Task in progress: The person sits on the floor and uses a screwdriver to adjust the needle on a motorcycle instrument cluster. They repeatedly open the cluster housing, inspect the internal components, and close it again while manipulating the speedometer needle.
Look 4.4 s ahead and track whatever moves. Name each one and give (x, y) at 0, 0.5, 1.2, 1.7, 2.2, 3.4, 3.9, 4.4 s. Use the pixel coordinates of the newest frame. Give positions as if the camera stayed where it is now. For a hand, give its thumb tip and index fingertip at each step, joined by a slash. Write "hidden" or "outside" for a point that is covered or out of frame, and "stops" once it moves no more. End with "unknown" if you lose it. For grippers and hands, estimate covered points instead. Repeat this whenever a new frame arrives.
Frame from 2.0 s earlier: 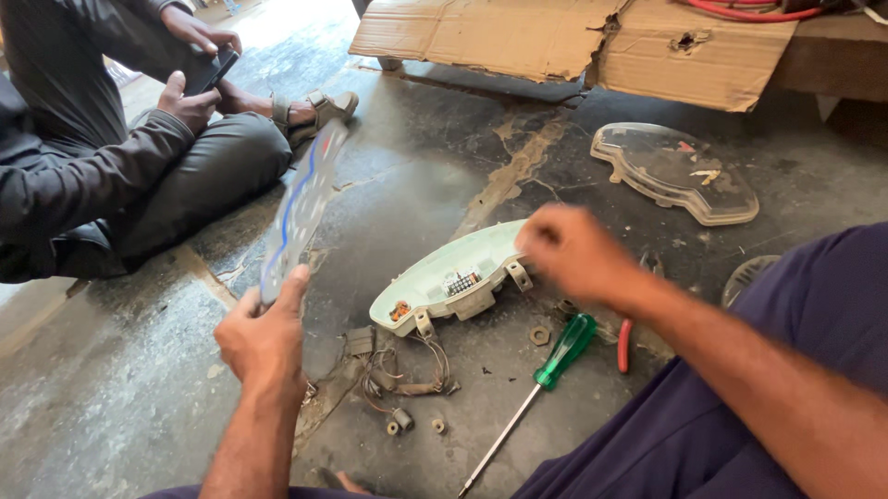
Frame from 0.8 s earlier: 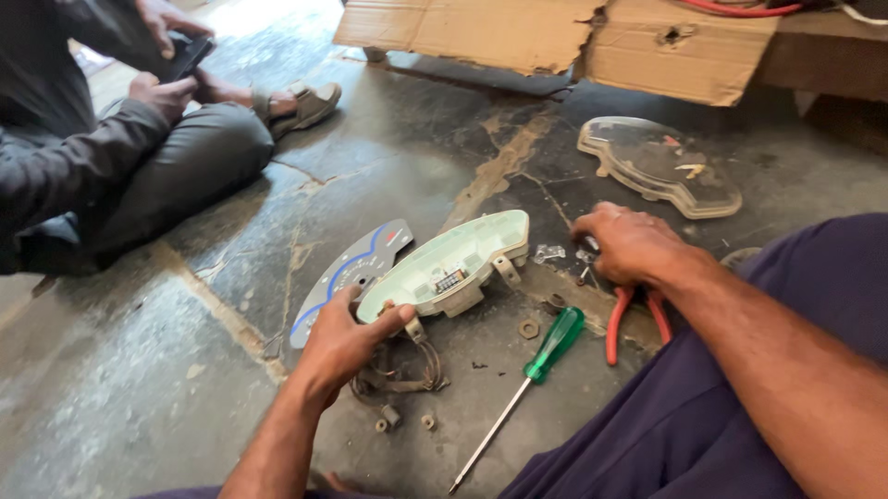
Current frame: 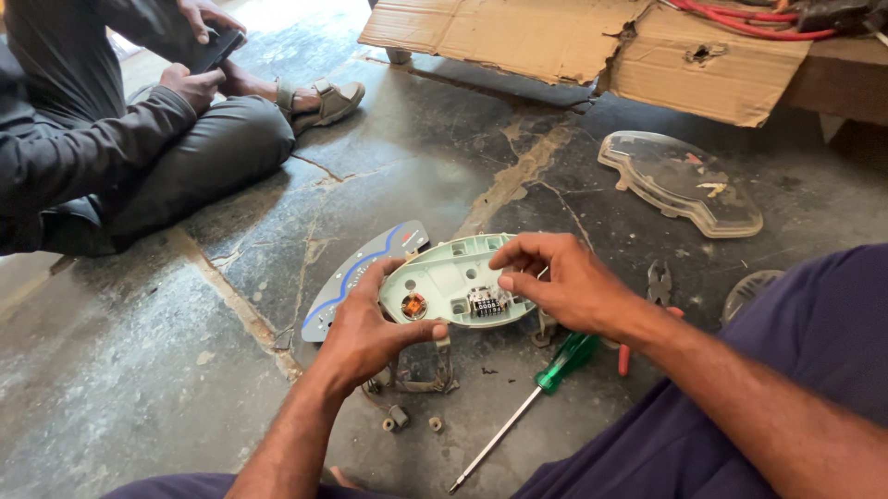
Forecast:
small clear plastic insert: (488, 292) (488, 292) (489, 296) (489, 296) (490, 295) (474, 273) (473, 281) (477, 285)
small clear plastic insert: (568, 262) (568, 262) (568, 262) (568, 262) (568, 262) (568, 262) (576, 265) (456, 253)
left hand: (444, 335)/(405, 263) (447, 336)/(409, 262) (446, 340)/(408, 264) (447, 338)/(411, 262) (447, 337)/(406, 262) (430, 320)/(401, 285) (427, 329)/(390, 265) (425, 327)/(392, 249)
right hand: (502, 282)/(495, 267) (488, 278)/(472, 270) (492, 302)/(484, 274) (493, 302)/(483, 280) (492, 299)/(483, 274) (594, 297)/(601, 285) (580, 270)/(584, 255) (464, 257)/(459, 248)

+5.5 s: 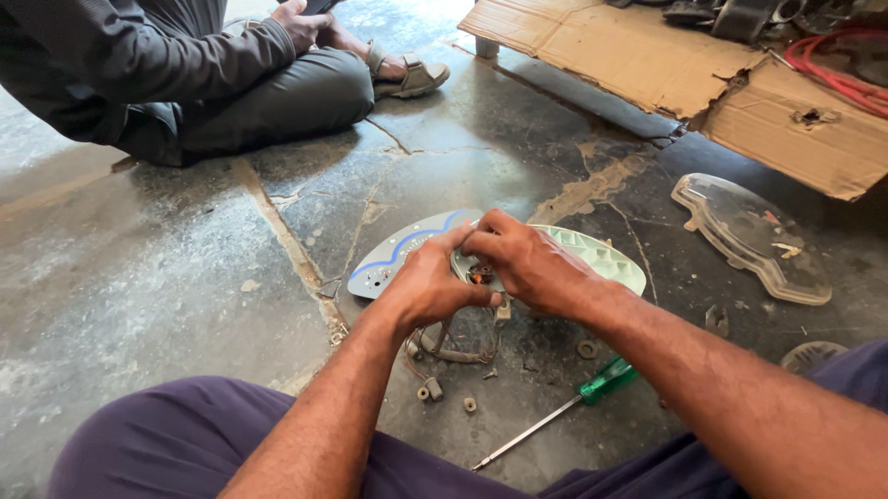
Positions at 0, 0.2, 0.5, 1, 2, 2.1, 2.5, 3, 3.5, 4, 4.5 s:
small clear plastic insert: (470, 262) (480, 263) (481, 268) (485, 277) (490, 277) stops
left hand: (495, 304)/(473, 222) (493, 302)/(469, 225) (488, 300)/(476, 227) (474, 278)/(479, 236) (472, 278)/(482, 241) (473, 279)/(485, 242) (474, 278)/(482, 241) (474, 279)/(482, 241) (474, 281)/(482, 241) stops
right hand: (487, 263)/(467, 250) (495, 249)/(483, 231) (495, 283)/(487, 255) (495, 282)/(494, 264) (502, 288)/(499, 277) (503, 288)/(499, 277) (502, 288)/(500, 278) (501, 288)/(504, 272) stops

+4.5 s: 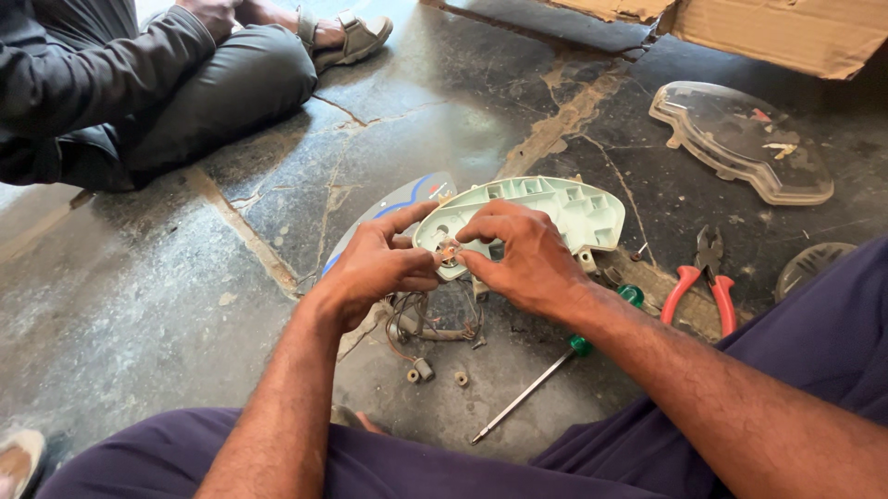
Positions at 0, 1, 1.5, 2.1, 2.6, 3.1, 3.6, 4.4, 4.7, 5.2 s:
gray dial faceplate with blue stripe: (388, 207) (388, 207) (388, 207) (388, 207) (371, 220) (387, 209) (454, 89) (640, 165) (632, 168) (642, 87)
right hand: (460, 256)/(461, 237) (456, 254)/(460, 238) (456, 252)/(463, 232) (444, 179)/(429, 139) (439, 204)/(407, 168) (449, 202)/(428, 164) (515, 70)/(506, 57) (725, 164)/(708, 151) (664, 193)/(710, 171) (671, 156)/(705, 116)

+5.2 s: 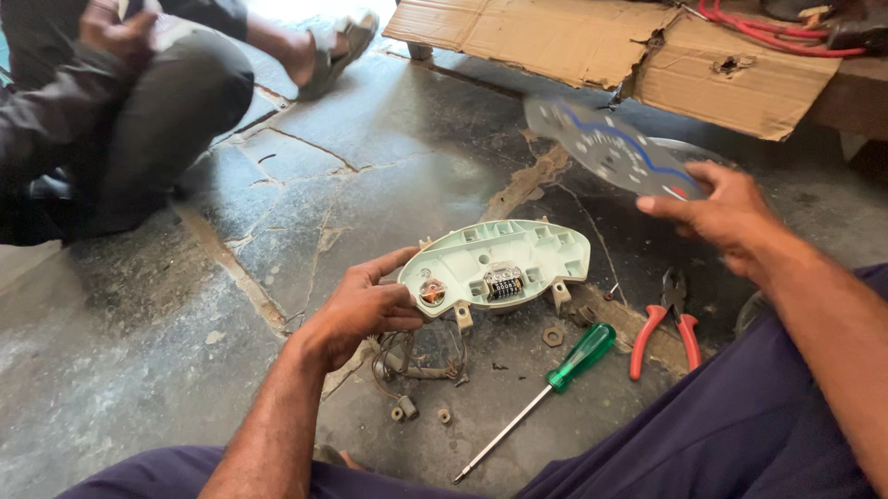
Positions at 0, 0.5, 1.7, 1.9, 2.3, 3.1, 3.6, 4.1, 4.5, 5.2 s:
gray dial faceplate with blue stripe: (612, 150) (506, 239) (496, 266) stops
pale green instrument cluster housing: (495, 266) (495, 284) (496, 278) stops
left hand: (411, 298)/(419, 252) (409, 306)/(408, 254) (420, 309)/(421, 254) (420, 308)/(421, 255) (418, 306)/(423, 255) (436, 323)/(413, 245) (449, 327)/(410, 237) (447, 318)/(411, 245) stops
right hand: (640, 211)/(669, 176) (575, 269)/(559, 203) (559, 290)/(546, 219) (556, 291)/(546, 218) (557, 290)/(548, 218) (558, 290)/(545, 219) (556, 291)/(546, 223) (559, 274)/(564, 214) (517, 399)/(520, 387) (544, 395)/(530, 388)

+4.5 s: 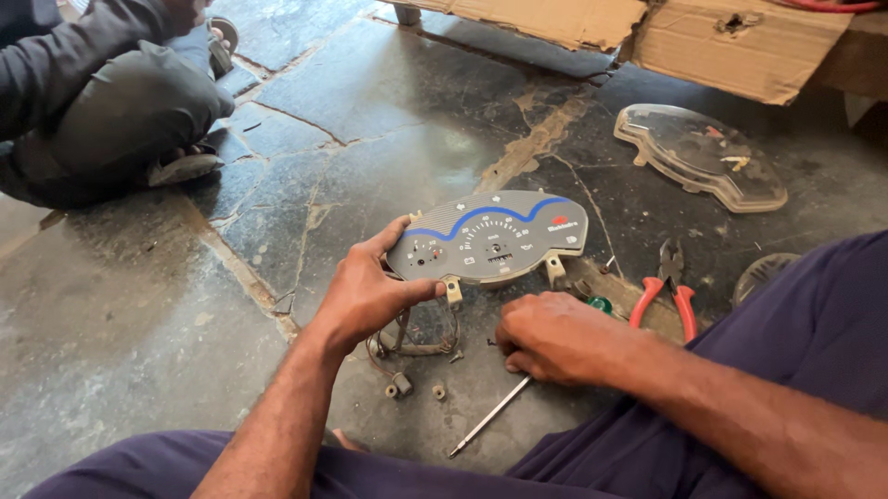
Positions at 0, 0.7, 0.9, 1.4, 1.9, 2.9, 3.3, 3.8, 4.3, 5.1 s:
tiny black screw: hidden hidden hidden hidden (535, 250) (508, 258) stops
green-handled screwdriver: (533, 376) (533, 376) (533, 376) (552, 374) stops
right hand: (511, 372)/(514, 360) (539, 368)/(524, 361) (533, 359)/(520, 346) (535, 363)/(533, 350) (540, 257)/(537, 244) (515, 259)/(510, 247) (513, 258)/(504, 249) (514, 259)/(511, 250) stops

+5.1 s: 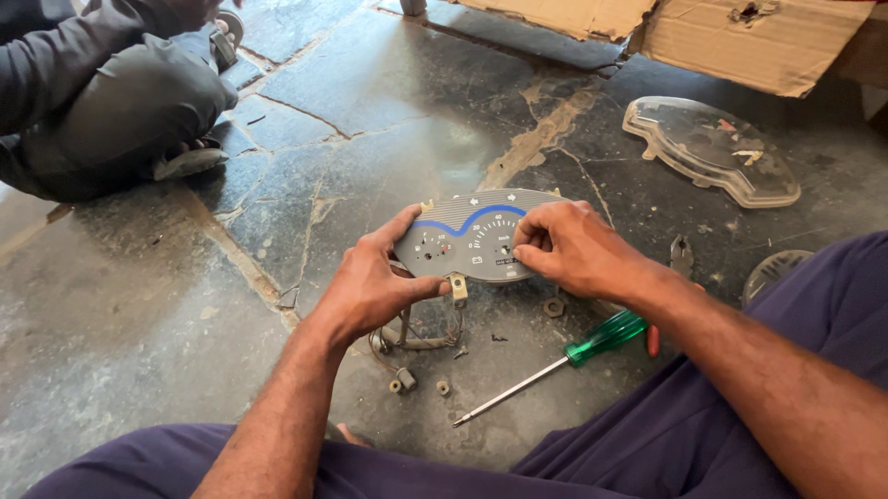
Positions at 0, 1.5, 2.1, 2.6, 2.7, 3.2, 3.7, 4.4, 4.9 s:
tiny black screw: (513, 249) (516, 236) (510, 240) (510, 238) (514, 239) (510, 234) (515, 220) (516, 232) (516, 240)
left hand: (443, 293)/(414, 206) (450, 284)/(413, 207) (449, 280)/(417, 208) (451, 280)/(419, 208) (450, 278)/(420, 209) (448, 272)/(416, 211) (451, 269)/(404, 219) (451, 271)/(403, 216) (451, 280)/(406, 211)
right hand: (519, 251)/(521, 248) (525, 239)/(519, 228) (518, 242)/(511, 232) (520, 243)/(512, 236) (523, 245)/(513, 234) (531, 263)/(510, 231) (541, 243)/(519, 218) (534, 264)/(517, 232) (531, 276)/(515, 241)

